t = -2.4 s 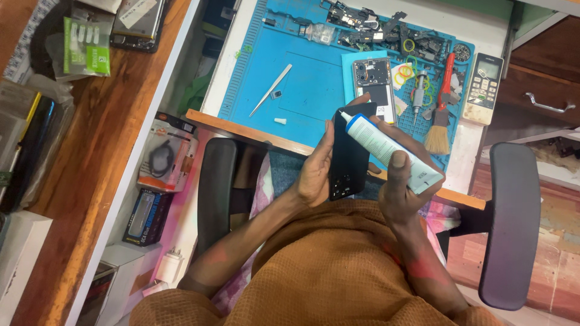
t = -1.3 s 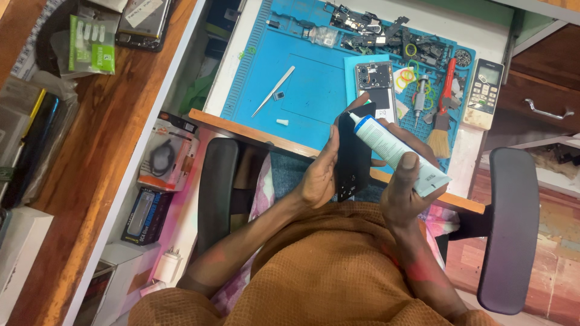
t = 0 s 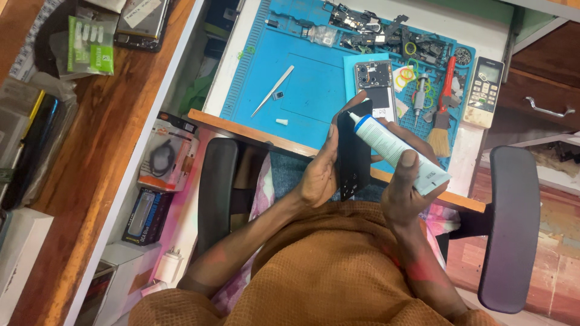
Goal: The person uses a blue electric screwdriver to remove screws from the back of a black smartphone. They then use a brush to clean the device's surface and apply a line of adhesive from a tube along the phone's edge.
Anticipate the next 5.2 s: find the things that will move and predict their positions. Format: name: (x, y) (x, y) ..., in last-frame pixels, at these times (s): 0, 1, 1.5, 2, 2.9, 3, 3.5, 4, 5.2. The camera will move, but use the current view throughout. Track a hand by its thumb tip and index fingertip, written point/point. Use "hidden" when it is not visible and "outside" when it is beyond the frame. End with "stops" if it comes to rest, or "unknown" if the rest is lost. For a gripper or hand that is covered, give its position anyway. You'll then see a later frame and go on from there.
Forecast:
black phone back cover: (354, 151) (354, 151) (354, 151) (355, 151) (354, 151) (356, 150) (356, 151) (356, 151) (368, 139)
white and blue adhesive tube: (400, 154) (404, 151) (407, 149) (408, 151) (404, 152) (406, 153) (409, 148) (406, 152) (434, 131)
left hand: (326, 123)/(361, 97) (330, 125)/(360, 97) (330, 125)/(361, 98) (332, 126)/(361, 99) (329, 124)/(360, 97) (330, 125)/(361, 97) (331, 123)/(360, 96) (331, 122)/(362, 95) (339, 158)/(327, 86)
right hand: (408, 156)/(393, 130) (413, 153)/(399, 128) (416, 153)/(402, 128) (419, 153)/(404, 129) (413, 151)/(402, 126) (415, 153)/(402, 127) (419, 149)/(404, 125) (416, 151)/(401, 128) (475, 146)/(440, 112)

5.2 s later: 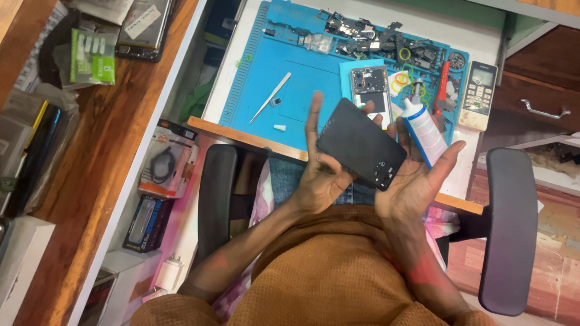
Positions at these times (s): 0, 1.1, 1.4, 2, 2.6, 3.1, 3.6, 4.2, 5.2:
black phone back cover: (361, 144) (361, 168) (353, 166) (350, 170) (351, 172) (352, 173) stops
white and blue adhesive tube: (426, 136) (432, 156) (458, 174) (366, 185) (360, 184) (363, 188) (363, 185) (367, 183) (369, 177)
left hand: (331, 163)/(320, 93) (314, 118)/(384, 132) (329, 125)/(367, 154) (335, 140)/(389, 151) (336, 141)/(389, 151) (338, 141)/(389, 154) (339, 140)/(389, 154) (337, 142)/(391, 151) (340, 128)/(392, 146)
right hand: (465, 150)/(431, 117) (474, 164)/(433, 134) (491, 188)/(453, 150) (359, 184)/(360, 161) (353, 181)/(352, 163) (355, 184)/(351, 166) (359, 182)/(354, 166) (361, 178)/(359, 161) (363, 173)/(363, 156)

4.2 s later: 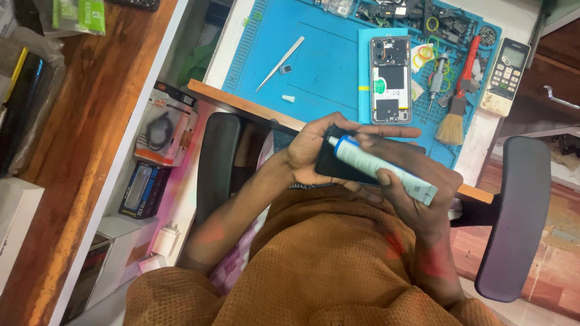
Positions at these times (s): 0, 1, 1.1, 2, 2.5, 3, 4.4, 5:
black phone back cover: (368, 158) (370, 157) (371, 158) (358, 124) stops
white and blue adhesive tube: (382, 169) (385, 163) (388, 164) (369, 175) (357, 175) (357, 175) (357, 175) (375, 165)
left hand: (353, 122)/(410, 136) (358, 107)/(412, 130) (357, 108)/(410, 131) (337, 111)/(386, 77) (339, 113)/(382, 84) (335, 112)/(384, 75) (334, 101)/(384, 74) (335, 106)/(382, 83)
right hand: (376, 163)/(375, 145) (380, 159)/(380, 140) (382, 158)/(381, 140) (370, 176)/(362, 148) (356, 173)/(352, 149) (356, 174)/(353, 149) (361, 173)/(358, 149) (378, 164)/(370, 141)

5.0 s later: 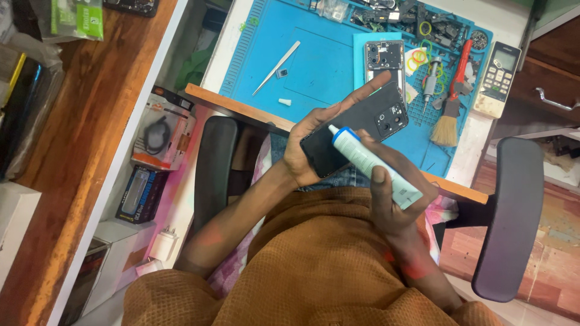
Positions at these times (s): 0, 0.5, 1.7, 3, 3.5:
white and blue adhesive tube: (374, 166) (366, 170) (377, 166) (384, 161) (388, 160)
right hand: (376, 165)/(369, 142) (369, 167)/(365, 144) (381, 163)/(376, 138) (387, 159)/(382, 135) (395, 156)/(389, 132)

